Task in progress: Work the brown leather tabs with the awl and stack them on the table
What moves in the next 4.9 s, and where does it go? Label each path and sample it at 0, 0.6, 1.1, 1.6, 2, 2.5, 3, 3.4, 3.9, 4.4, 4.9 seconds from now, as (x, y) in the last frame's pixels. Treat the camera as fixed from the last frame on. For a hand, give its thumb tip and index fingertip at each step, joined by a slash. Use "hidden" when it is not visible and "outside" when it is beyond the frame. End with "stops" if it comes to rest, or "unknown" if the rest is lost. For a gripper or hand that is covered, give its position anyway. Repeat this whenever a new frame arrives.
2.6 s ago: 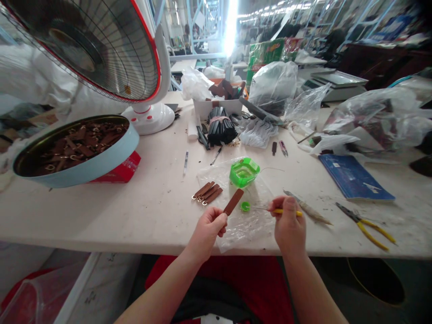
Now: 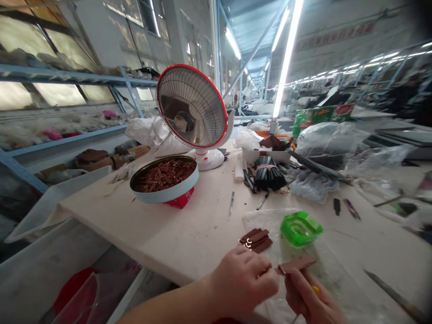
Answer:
yellow-handled awl: (314, 292) outside outside outside (350, 322) outside outside outside outside outside (360, 309)
brown leather tab with metal ring: (296, 265) (327, 282) (338, 300) (327, 292) (330, 285) (327, 297) (346, 312) (340, 310) (341, 314) (339, 310) (313, 280)
left hand: (269, 281)/(279, 284) (312, 315)/(302, 315) (317, 322)/outside (309, 314)/(301, 320) (315, 318)/(318, 320) outside/(307, 322) (325, 317)/(308, 318) outside (313, 312)/(311, 317) (314, 313)/(307, 315) (299, 291)/(296, 294)
right hand: (290, 270)/(282, 277) (320, 299)/(318, 312) (316, 309)/(314, 312) (314, 306)/(313, 310) (321, 306)/(318, 308) (320, 319)/(316, 314) (327, 321)/(324, 320) (326, 318)/outside (318, 311)/(318, 319) (314, 307)/(316, 318) (371, 287)/(343, 278)

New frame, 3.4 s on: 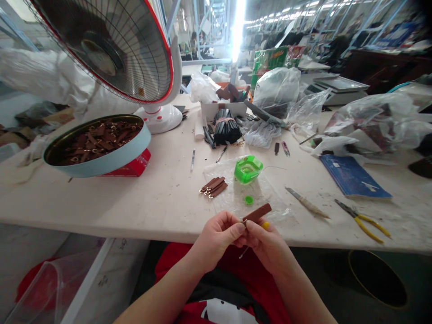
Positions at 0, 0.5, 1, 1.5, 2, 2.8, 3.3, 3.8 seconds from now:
yellow-handled awl: (265, 226) (264, 228) (264, 226) (272, 210) (266, 197) (293, 218) (289, 222) (280, 225)
brown leather tab with metal ring: (257, 214) (258, 216) (258, 215) (245, 202) (238, 195) (253, 203) (253, 202) (257, 211)
left hand: (247, 225)/(239, 231) (241, 222)/(241, 225) (242, 222)/(239, 225) (235, 213)/(233, 216) (231, 204)/(228, 208) (247, 216)/(241, 222) (240, 219)/(236, 221) (246, 220)/(239, 221)
right hand: (247, 222)/(247, 228) (243, 220)/(245, 225) (242, 219)/(244, 225) (279, 194)/(265, 195) (270, 185)/(262, 190) (319, 202)/(292, 206) (301, 208)/(283, 209) (262, 210)/(253, 219)

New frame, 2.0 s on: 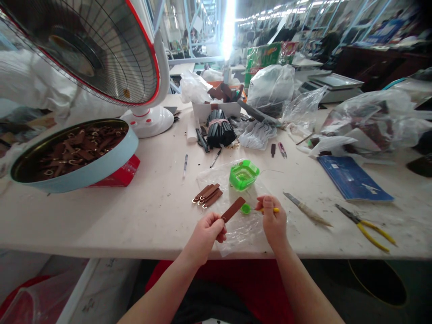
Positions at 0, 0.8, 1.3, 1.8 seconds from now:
yellow-handled awl: (263, 211) (296, 246) (292, 252) (281, 253)
brown leather tab with metal ring: (233, 210) (249, 225) (249, 225) (253, 236)
left hand: (225, 222)/(222, 226) (242, 243)/(236, 248) (234, 247)/(229, 248) (241, 248)/(233, 247)
right hand: (268, 198)/(259, 202) (327, 228)/(295, 231) (306, 236)/(284, 233) (260, 237)/(249, 243)

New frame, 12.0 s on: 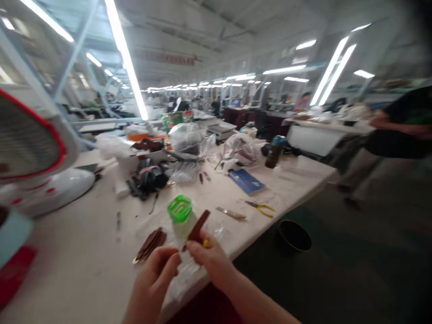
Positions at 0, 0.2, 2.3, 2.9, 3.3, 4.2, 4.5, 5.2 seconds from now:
yellow-handled awl: (206, 244) (204, 249) (191, 270) (181, 279) (174, 286) (159, 286) (170, 283) (169, 284)
brown leather tab with metal ring: (198, 228) (196, 235) (188, 257) (180, 264) (173, 269) (148, 274) (160, 273) (156, 275)
right hand: (184, 249)/(183, 245) (185, 247)/(188, 253) (172, 277)/(170, 281) unknown

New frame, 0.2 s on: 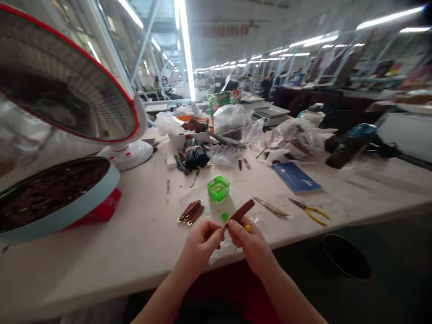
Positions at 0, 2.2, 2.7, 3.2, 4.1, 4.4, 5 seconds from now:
yellow-handled awl: (248, 229) (234, 241) (223, 245) (215, 248) (203, 242) (211, 244) (210, 245)
brown leather tab with metal ring: (240, 213) (232, 230) (223, 233) (216, 234) (195, 230) (204, 233) (201, 234)
right hand: (230, 220)/(231, 226) (219, 240)/(214, 243) unknown

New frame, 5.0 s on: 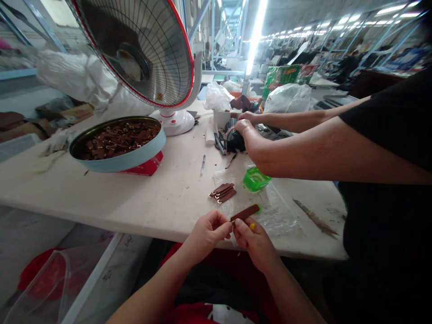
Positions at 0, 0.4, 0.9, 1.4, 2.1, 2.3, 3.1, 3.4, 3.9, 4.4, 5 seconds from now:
yellow-handled awl: (252, 227) (252, 228) (251, 229) (250, 230) (275, 210) (275, 211) (278, 231) (271, 228) (285, 234) (276, 227) (291, 230)
brown leather tab with metal ring: (245, 213) (246, 216) (247, 219) (244, 218) (238, 209) (238, 208) (245, 211) (243, 212) (238, 211) (258, 214) (275, 215)
left hand: (235, 225)/(226, 229) (237, 228)/(228, 233) (235, 228)/(227, 232) (233, 224)/(227, 229) (227, 215)/(222, 221) (228, 214)/(224, 221) (234, 221)/(231, 228) (231, 222)/(228, 227) (227, 219)/(223, 224) (246, 225)/(241, 228) (260, 225)/(255, 226)
right hand: (237, 219)/(240, 233) (235, 223)/(242, 235) (235, 222)/(239, 234) (239, 220)/(239, 230) (281, 201)/(272, 209) (280, 201)/(272, 209) (297, 219)/(277, 226) (287, 214)/(270, 223) (299, 221)/(278, 227) (260, 216)/(259, 228) (270, 219)/(268, 229)

